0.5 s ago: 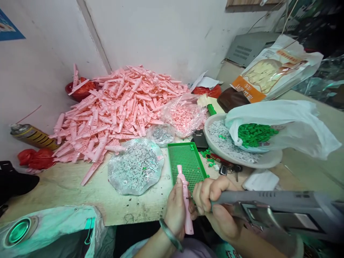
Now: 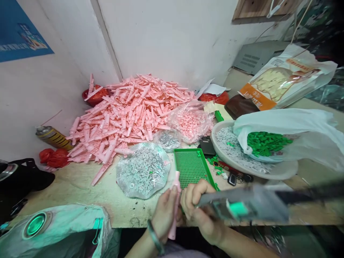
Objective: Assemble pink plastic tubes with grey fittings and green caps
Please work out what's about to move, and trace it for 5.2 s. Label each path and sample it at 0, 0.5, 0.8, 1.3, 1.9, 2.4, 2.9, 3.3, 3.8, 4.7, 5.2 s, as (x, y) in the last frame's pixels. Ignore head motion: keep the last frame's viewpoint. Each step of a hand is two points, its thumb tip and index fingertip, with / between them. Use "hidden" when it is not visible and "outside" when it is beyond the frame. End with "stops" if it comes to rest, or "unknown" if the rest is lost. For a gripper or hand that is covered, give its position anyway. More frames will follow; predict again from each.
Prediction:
grey electric screwdriver: (242, 204) (228, 123) stops
pink plastic tube body: hidden hidden hidden (138, 134) (169, 194) (165, 192) (157, 188) (153, 186) (153, 189) (155, 184) (145, 191)
left hand: (172, 185)/(175, 196) (104, 180)/(106, 175) (150, 135)/(147, 135) (144, 137)/(143, 138) (162, 179)/(161, 181) (161, 178)/(164, 185) (148, 178)/(153, 182) (147, 177)/(152, 179) (146, 179)/(151, 183) (153, 177)/(156, 177) (138, 177)/(141, 176)
right hand: (203, 200)/(199, 198) (191, 164)/(202, 154) (166, 143)/(167, 144) (168, 139)/(168, 140) (163, 177)/(162, 181) (167, 186)/(164, 192) (156, 164)/(153, 164) (158, 183)/(157, 189) (153, 167)/(150, 167) (159, 190)/(151, 192) (162, 168)/(157, 168)

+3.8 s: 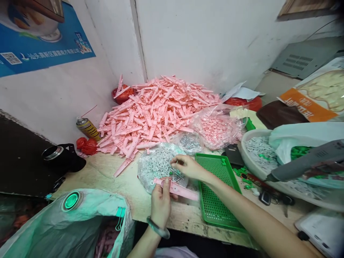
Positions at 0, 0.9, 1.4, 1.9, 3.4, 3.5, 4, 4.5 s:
pink plastic tube body: (176, 188) (178, 184) (168, 189) (179, 198) (174, 188) (173, 184) (181, 183) (182, 182)
pink tube half shell: hidden hidden hidden hidden (155, 149) (169, 159) (183, 177) (181, 179)
left hand: (171, 178)/(173, 182) (177, 176)/(178, 177) (163, 174)/(163, 174) (181, 189)/(176, 177) (167, 178)/(166, 176) (166, 176)/(164, 174) (180, 175)/(177, 171) (176, 178)/(178, 174)
right hand: (174, 167)/(171, 167) (183, 191)/(175, 191) (183, 170)/(178, 169) (188, 172)/(184, 172) (157, 151)/(156, 150) (164, 159)/(162, 159) (185, 180)/(180, 173) (186, 185)/(179, 176)

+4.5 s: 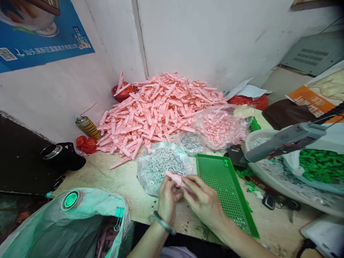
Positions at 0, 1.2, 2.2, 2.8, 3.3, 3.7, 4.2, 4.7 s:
pink plastic tube body: (182, 184) (184, 184) (176, 172) (179, 178) (197, 191) stops
pink tube half shell: (181, 181) (184, 182) (176, 172) (179, 178) (197, 191) stops
small green cap: (225, 163) (225, 163) (225, 163) (225, 163) (216, 170) (209, 175) (201, 187) (203, 188)
left hand: (176, 180)/(178, 176) (180, 175)/(182, 176) (174, 169)/(167, 168) (181, 175)/(168, 170) (197, 180)/(195, 177) (189, 171)/(194, 177) (190, 174)/(193, 176) (193, 176)/(192, 174)
right hand: (185, 187)/(178, 178) (188, 190)/(179, 180) (206, 149)/(202, 147) (205, 184)/(200, 178) (222, 164)/(218, 160) (214, 174)/(206, 170) (202, 189)/(197, 182) (201, 190)/(197, 185)

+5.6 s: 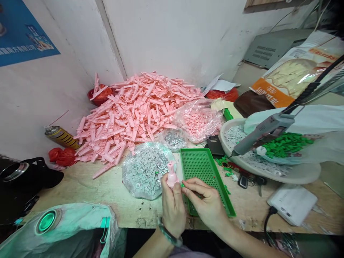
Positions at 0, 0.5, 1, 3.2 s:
grey electric screwdriver: (263, 133) (263, 133) (252, 140) (276, 190)
pink plastic tube body: (173, 182) (172, 182) (192, 206) (197, 206)
pink tube half shell: (173, 182) (172, 182) (192, 206) (197, 206)
small green cap: (182, 186) (180, 188) (199, 210) hidden
left hand: (174, 182)/(172, 176) (171, 178)/(174, 176) (207, 196)/(196, 190) (195, 184)/(202, 193)
right hand: (182, 188)/(178, 184) (179, 191)/(174, 191) (242, 147)/(235, 143) (233, 184)/(237, 192)

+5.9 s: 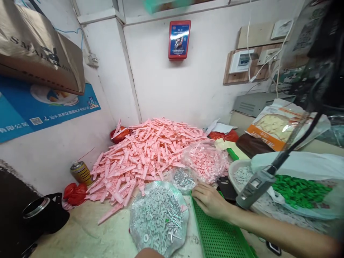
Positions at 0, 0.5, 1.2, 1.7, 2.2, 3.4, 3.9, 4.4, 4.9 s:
pink tube half shell: hidden hidden hidden (161, 151) (190, 237) (179, 234) hidden hidden hidden
white plastic bag of green caps: (301, 185) (301, 185) (301, 185) (301, 185) (301, 185) (301, 185) (300, 173) (294, 161) (227, 156)
right hand: (194, 195)/(193, 199) (201, 206)/(199, 213) (181, 178)/(181, 177) (181, 183)/(178, 179) (188, 177)/(185, 178) (185, 236)/(181, 245) (308, 172)/(341, 148) (291, 128)/(292, 121) (240, 128)/(231, 121)

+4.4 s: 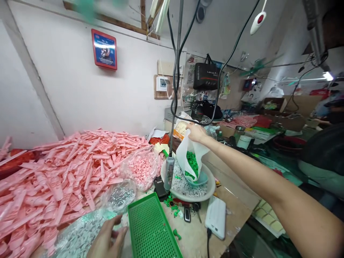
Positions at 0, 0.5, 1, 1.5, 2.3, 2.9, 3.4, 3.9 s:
white plastic bag of green caps: (191, 154) (157, 161) (141, 181) (144, 191) (146, 180) (147, 178) (146, 177) (149, 172)
left hand: (130, 219)/(127, 212) (142, 164)/(146, 171) (127, 173)/(135, 174) (130, 175)/(139, 176) (134, 171)/(140, 169) (133, 174)/(140, 178) unknown
right hand: (186, 133)/(187, 129) (160, 137)/(155, 132) (143, 161)/(131, 156) (146, 170)/(136, 167) (150, 161)/(139, 155) (154, 156)/(148, 150) (152, 155)/(148, 151) (153, 152)/(151, 147)

